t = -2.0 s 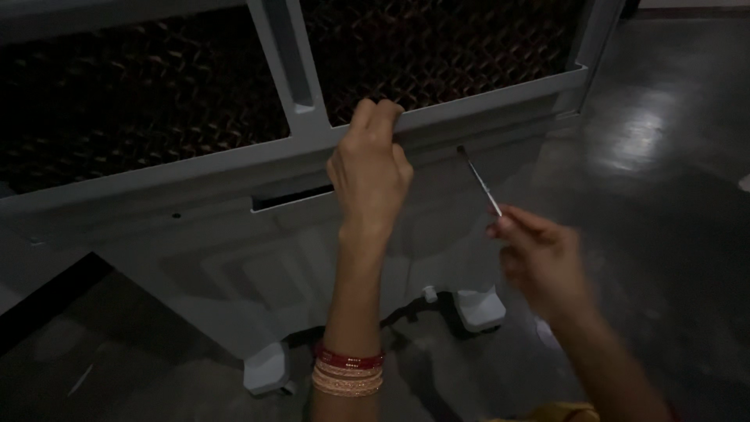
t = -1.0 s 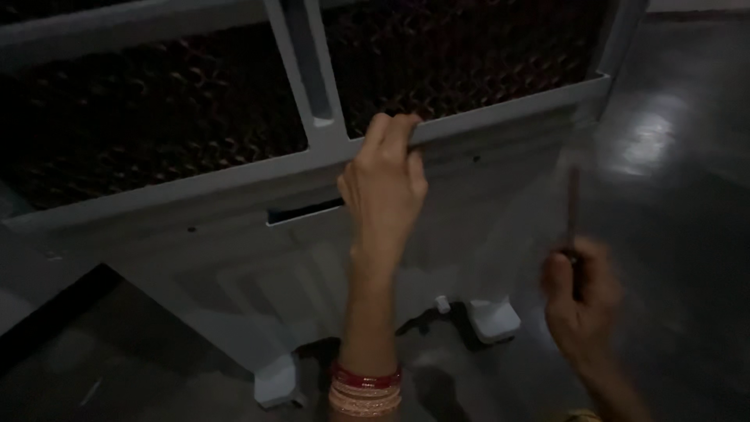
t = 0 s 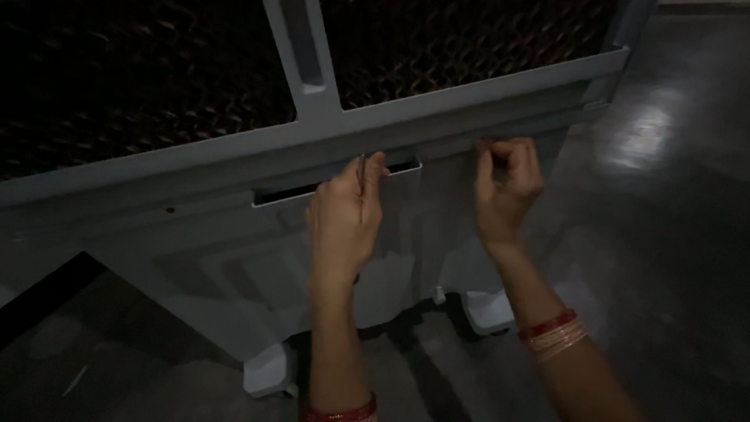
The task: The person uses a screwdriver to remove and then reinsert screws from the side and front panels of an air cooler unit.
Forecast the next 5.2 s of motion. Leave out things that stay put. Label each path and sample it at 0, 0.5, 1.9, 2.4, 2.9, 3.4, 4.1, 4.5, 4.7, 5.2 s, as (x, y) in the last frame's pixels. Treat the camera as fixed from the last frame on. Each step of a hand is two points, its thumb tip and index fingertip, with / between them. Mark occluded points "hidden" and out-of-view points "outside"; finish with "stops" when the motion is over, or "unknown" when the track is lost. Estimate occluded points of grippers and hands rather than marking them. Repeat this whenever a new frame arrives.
screwdriver with dark green handle: (360, 217) (374, 217) (553, 140) (537, 166) (677, 121) (595, 171) (342, 246) (421, 221) (547, 192) (724, 134)
small metal screw: (482, 144) hidden hidden hidden hidden (503, 175) hidden hidden hidden hidden
left hand: (378, 153)/(386, 174) (378, 158)/(404, 162) (411, 164)/(409, 149) (478, 170)/(483, 149) (607, 106)/(595, 76) (483, 161)/(492, 146) (166, 215)/(171, 196) (326, 179)/(321, 159) (503, 148)/(508, 120) (674, 53)/(691, 54)
right hand: (484, 145)/(491, 152) (493, 125)/(497, 157) (542, 145)/(558, 155) (497, 198)/(532, 178) (593, 138)/(632, 150) (502, 179)/(549, 195) (351, 242)/(341, 235) (396, 218)/(412, 222) (493, 183)/(515, 193) (656, 102)/(681, 122)

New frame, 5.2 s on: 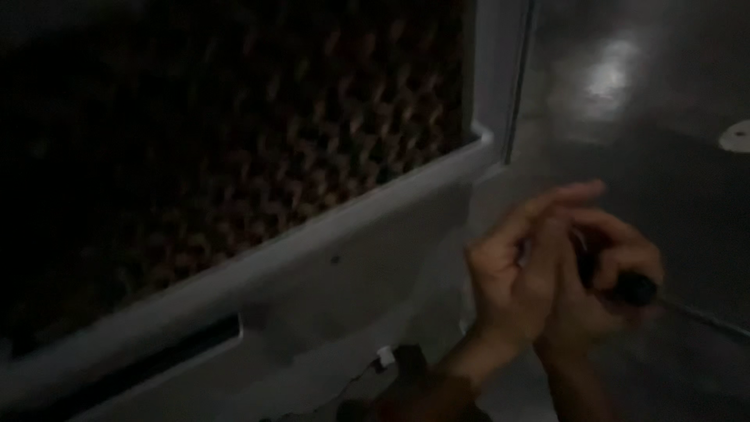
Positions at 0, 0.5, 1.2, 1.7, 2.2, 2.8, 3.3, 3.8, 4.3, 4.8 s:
screwdriver with dark green handle: (642, 292) outside outside outside outside outside outside outside outside outside
left hand: (552, 212)/(579, 193) outside outside unknown
right hand: (554, 231)/(587, 265) (740, 126)/outside outside outside outside outside outside outside outside outside

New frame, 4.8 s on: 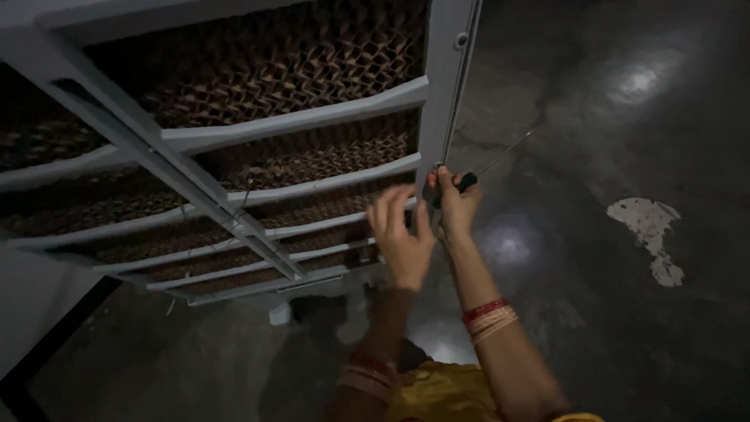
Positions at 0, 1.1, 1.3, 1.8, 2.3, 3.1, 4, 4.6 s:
screwdriver with dark green handle: (473, 177) (459, 235) (453, 241) (450, 242) (448, 243) (460, 227) (450, 233) (450, 231)
small metal screw: (439, 165) (425, 176) stops
left hand: (421, 203)/(412, 191) (423, 183)/(433, 179) (423, 183)/(433, 179) (423, 182)/(433, 180) (423, 185)/(433, 181) (432, 185)/(444, 182) stops
right hand: (442, 167)/(454, 182) (460, 245)/(457, 239) (452, 248)/(452, 240) (447, 248)/(448, 237) (444, 250)/(444, 238) (465, 223)/(461, 247) (442, 240)/(453, 240) (457, 235)/(457, 241)

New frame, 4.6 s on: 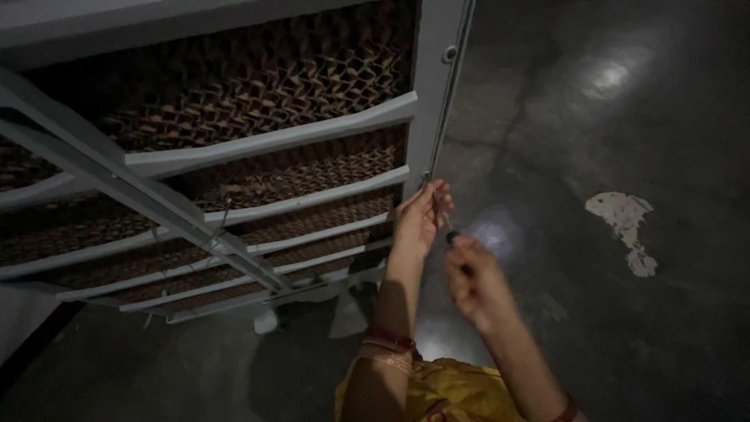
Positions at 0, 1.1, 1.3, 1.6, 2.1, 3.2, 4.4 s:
left hand: (428, 186)/(439, 183) (423, 189)/(434, 187) (423, 188)/(434, 186) (425, 188)/(435, 186) (424, 189)/(435, 187) (412, 191)/(400, 175) (447, 177)/(400, 162)
right hand: (459, 240)/(458, 246) (459, 242)/(457, 242) (442, 248)/(447, 247) (444, 250)/(459, 238) (442, 257)/(459, 239) (460, 243)/(461, 252) (438, 254)/(439, 257)

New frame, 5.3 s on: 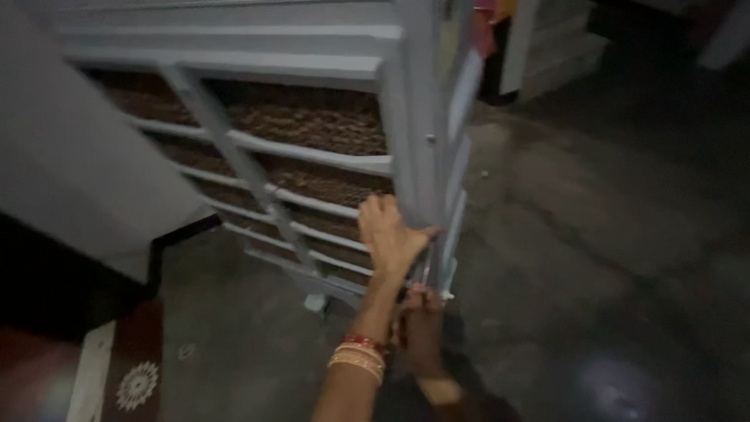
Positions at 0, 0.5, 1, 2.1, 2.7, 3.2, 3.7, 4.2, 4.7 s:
screwdriver with dark green handle: (423, 287) (429, 287) (437, 280) (444, 276) (454, 280) (447, 291) (447, 280) (437, 277) (445, 260)
left hand: (439, 230)/(396, 206) (440, 228)/(395, 205) (444, 223)/(394, 197) (414, 216)/(408, 202) (415, 224)/(408, 216) (414, 224)/(404, 216) (414, 224)/(404, 218) (388, 227)/(393, 213) (321, 295)/(366, 241)
right hand: (415, 287)/(406, 297) (420, 284)/(413, 299) (429, 276)/(427, 293) (437, 279)/(436, 273) (462, 275)/(447, 273) (442, 298)/(445, 294) (453, 281)/(438, 272) (436, 273)/(426, 277) (440, 259)/(421, 227)

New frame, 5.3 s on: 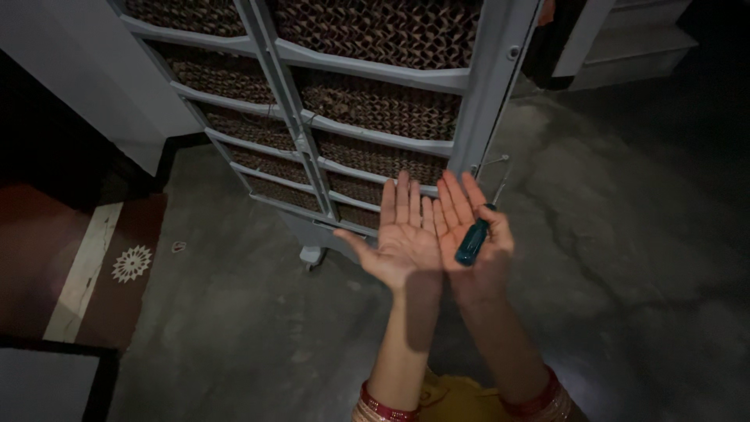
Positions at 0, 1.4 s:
screwdriver with dark green handle: (487, 211) (485, 191)
left hand: (335, 233)/(394, 178) (338, 207)/(393, 156)
right hand: (483, 206)/(463, 172) (486, 177)/(466, 146)

